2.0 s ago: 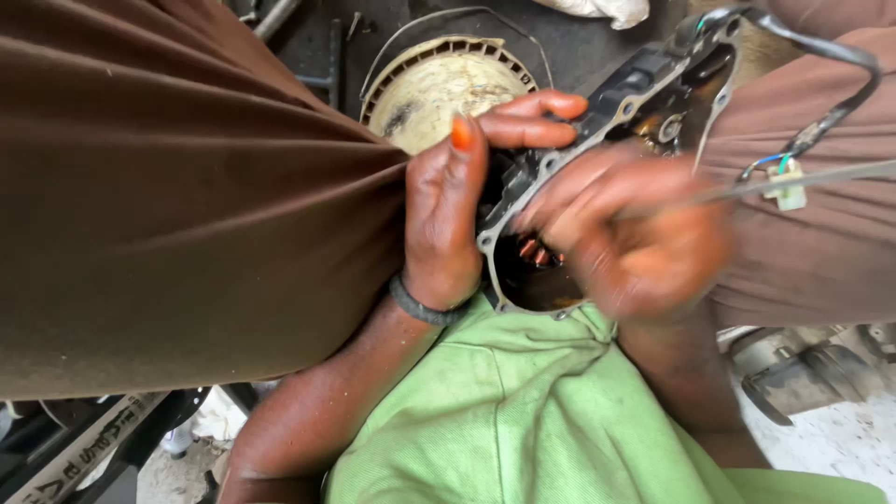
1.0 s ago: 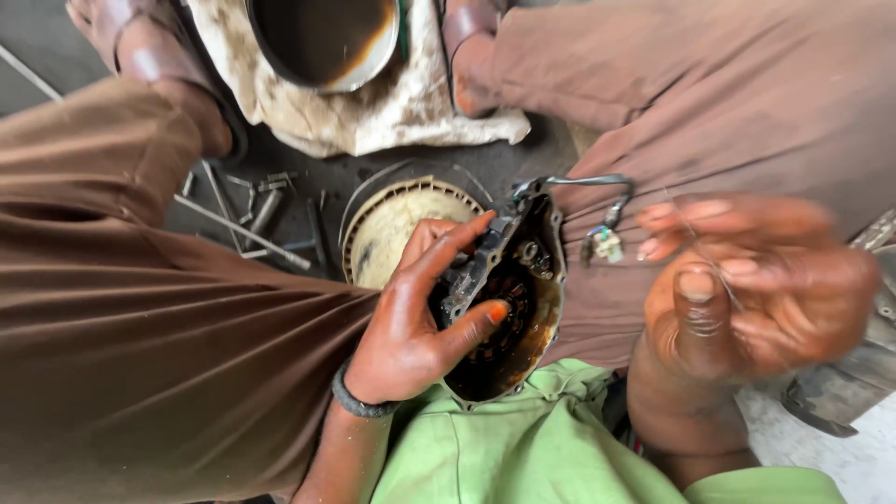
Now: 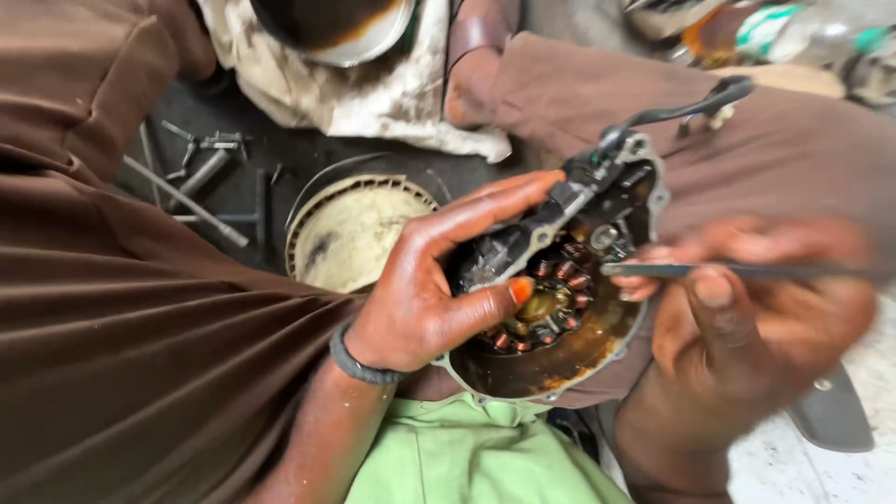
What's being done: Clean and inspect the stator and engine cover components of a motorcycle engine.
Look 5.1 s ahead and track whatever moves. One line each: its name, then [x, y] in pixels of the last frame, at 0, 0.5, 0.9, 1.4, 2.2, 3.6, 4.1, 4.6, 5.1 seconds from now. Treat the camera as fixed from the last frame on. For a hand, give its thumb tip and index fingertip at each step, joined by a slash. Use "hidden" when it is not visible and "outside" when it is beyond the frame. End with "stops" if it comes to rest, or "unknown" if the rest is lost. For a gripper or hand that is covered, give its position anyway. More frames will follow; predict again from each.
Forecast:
black engine cover with stator and cable: [553, 277] [556, 283] [552, 295] [542, 289] [539, 289] [543, 280] stops
blue and grey hacksaw blade: [756, 270] [738, 222] [748, 226] [731, 214] [707, 245] [681, 242] [676, 252] [677, 242] [665, 234]
left hand: [517, 296]/[541, 197] [529, 289]/[538, 215] [527, 295]/[535, 224] [514, 294]/[521, 226] [515, 293]/[523, 223] [521, 286]/[526, 224] [515, 287]/[519, 226] stops
right hand: [714, 267]/[749, 247] [667, 206]/[728, 202] [668, 205]/[708, 205] [648, 206]/[700, 196] [621, 230]/[650, 226] [613, 220]/[651, 228] [597, 234]/[620, 229] [562, 243]/[589, 235] [578, 238]/[607, 227]

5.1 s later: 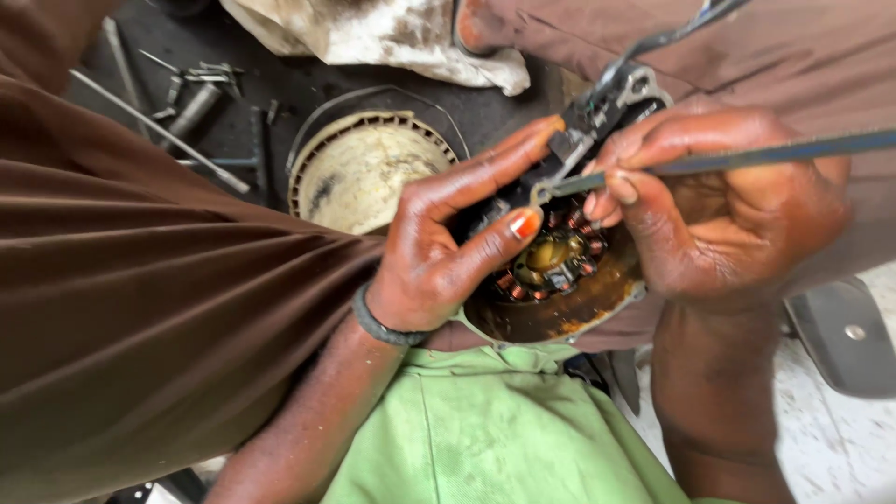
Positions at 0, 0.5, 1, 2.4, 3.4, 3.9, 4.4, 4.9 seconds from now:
black engine cover with stator and cable: [560, 224] [564, 222] [570, 215] [514, 222] [558, 207] [554, 211] stops
blue and grey hacksaw blade: [728, 160] [722, 169] [714, 181] [640, 168] [681, 184] [674, 171] [672, 164] [666, 161]
left hand: [531, 222]/[534, 152] [536, 228]/[542, 154] [535, 225]/[537, 154] [491, 199]/[495, 143] [497, 189]/[513, 145] [499, 187]/[511, 141] [500, 189]/[511, 146] [512, 198]/[521, 150]
right hand: [612, 169]/[649, 154] [663, 164]/[685, 158] [616, 189]/[657, 163] [561, 158]/[574, 136] [633, 159]/[673, 176] [619, 155]/[668, 160] [587, 164]/[626, 165] [594, 164]/[635, 162]

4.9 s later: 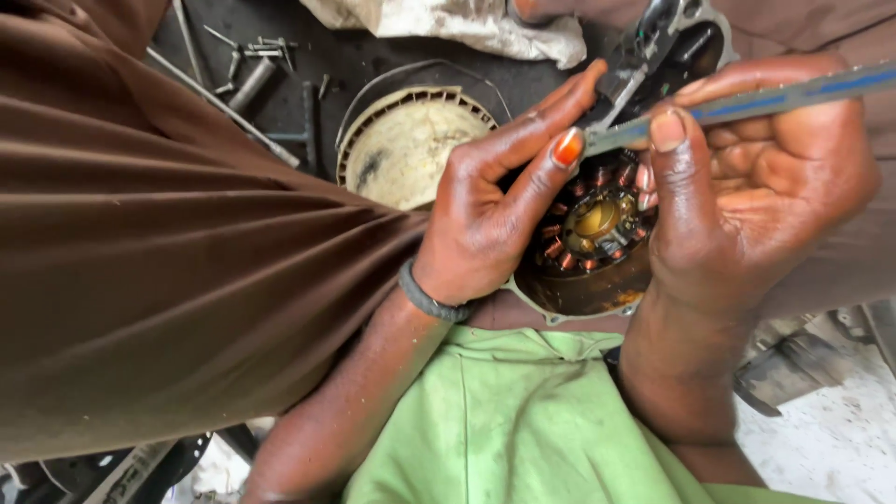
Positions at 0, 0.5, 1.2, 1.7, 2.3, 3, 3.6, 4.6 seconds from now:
black engine cover with stator and cable: [612, 171] [619, 178] [611, 173] [605, 177] [607, 175] [615, 172] [604, 198] [596, 199]
blue and grey hacksaw blade: [749, 105] [772, 107] [767, 100] [756, 98] [760, 78] [791, 67] [798, 102] [829, 94]
left hand: [573, 150]/[584, 101] [598, 193]/[594, 90] [589, 191]/[587, 137] [586, 195]/[592, 138] [588, 191]/[594, 129] [589, 198]/[597, 132] [567, 215]/[611, 138] [565, 199]/[602, 136]
right hand: [666, 110]/[713, 109] [709, 103]/[757, 100] [686, 107]/[733, 102] [688, 106]/[731, 100] [696, 74]/[731, 78] [721, 67]/[757, 70] [740, 94]/[782, 91] [727, 94]/[777, 87]

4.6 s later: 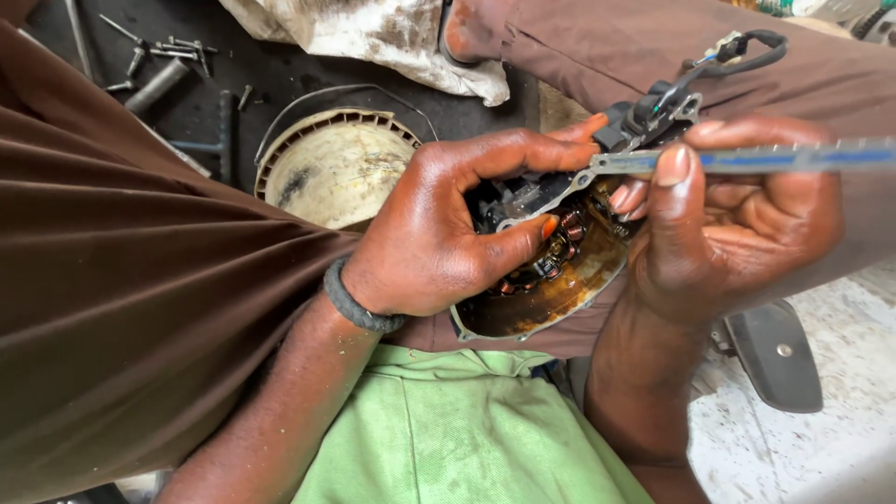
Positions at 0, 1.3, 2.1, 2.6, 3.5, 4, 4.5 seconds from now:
black engine cover with stator and cable: [567, 227] [517, 237] [614, 231] [625, 243] [598, 243] [591, 242] [586, 235]
blue and grey hacksaw blade: [756, 160] hidden [857, 176] [841, 180] [825, 151] [816, 138] [790, 159]
left hand: [537, 224]/[577, 171] [535, 197]/[534, 132] [572, 223]/[598, 165] [584, 230]/[623, 160] [572, 223]/[589, 167] [562, 222]/[579, 173] [559, 221]/[575, 169]
right hand: [681, 148]/[717, 148] outside [726, 157]/[790, 149] [698, 170]/[747, 170] [678, 149]/[729, 137] [676, 137]/[734, 117] [653, 172]/[696, 158]

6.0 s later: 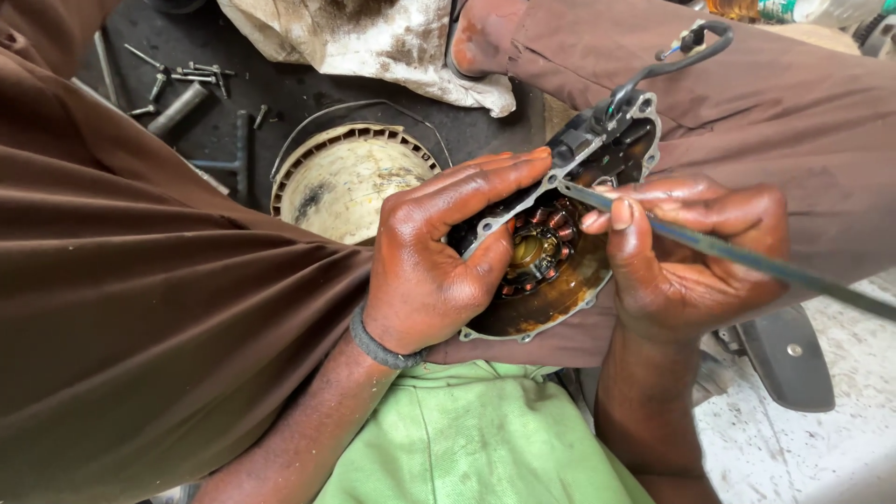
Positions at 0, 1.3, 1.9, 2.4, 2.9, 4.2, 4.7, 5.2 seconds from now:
black engine cover with stator and cable: [553, 227] [560, 236] [549, 221] [538, 259] [596, 286] [625, 256] stops
blue and grey hacksaw blade: [728, 252] [728, 226] [656, 276] hidden hidden [614, 357] [605, 361] [609, 366]
left hand: [494, 232]/[538, 162] [524, 234]/[551, 182] [536, 236]/[515, 155] [530, 239]/[511, 168] [589, 259]/[565, 164] [568, 290]/[586, 205] [547, 295]/[587, 205] [546, 301]/[589, 210]
right hand: [632, 203]/[677, 221] [633, 190]/[687, 198] [579, 189]/[616, 199] unknown

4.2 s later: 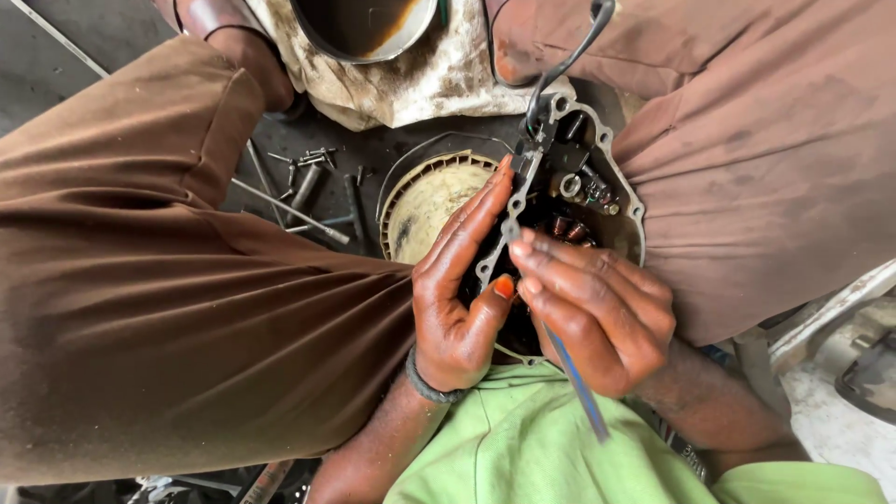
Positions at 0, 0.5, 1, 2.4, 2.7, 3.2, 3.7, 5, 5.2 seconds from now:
black engine cover with stator and cable: [560, 231] [560, 226] [562, 228] [572, 228] [568, 222] [572, 226] [564, 228] [534, 243] [537, 248]
blue and grey hacksaw blade: [557, 340] [552, 345] [553, 350] [569, 348] [581, 334] [577, 339] [580, 336] [648, 160] [649, 161]
left hand: [509, 280]/[500, 194] [497, 289]/[502, 193] [500, 294]/[507, 197] [502, 293]/[516, 200] [502, 280]/[518, 199] [503, 285]/[521, 200] [499, 284]/[519, 201] [516, 254]/[511, 211] [519, 256]/[512, 212]
right hand: [530, 275]/[539, 279] [532, 276]/[542, 281] [543, 282]/[544, 277] [541, 278]/[549, 280] [548, 267]/[559, 276] [550, 276]/[563, 287] [552, 265]/[559, 277] [587, 178]/[646, 156] [582, 178]/[637, 155]

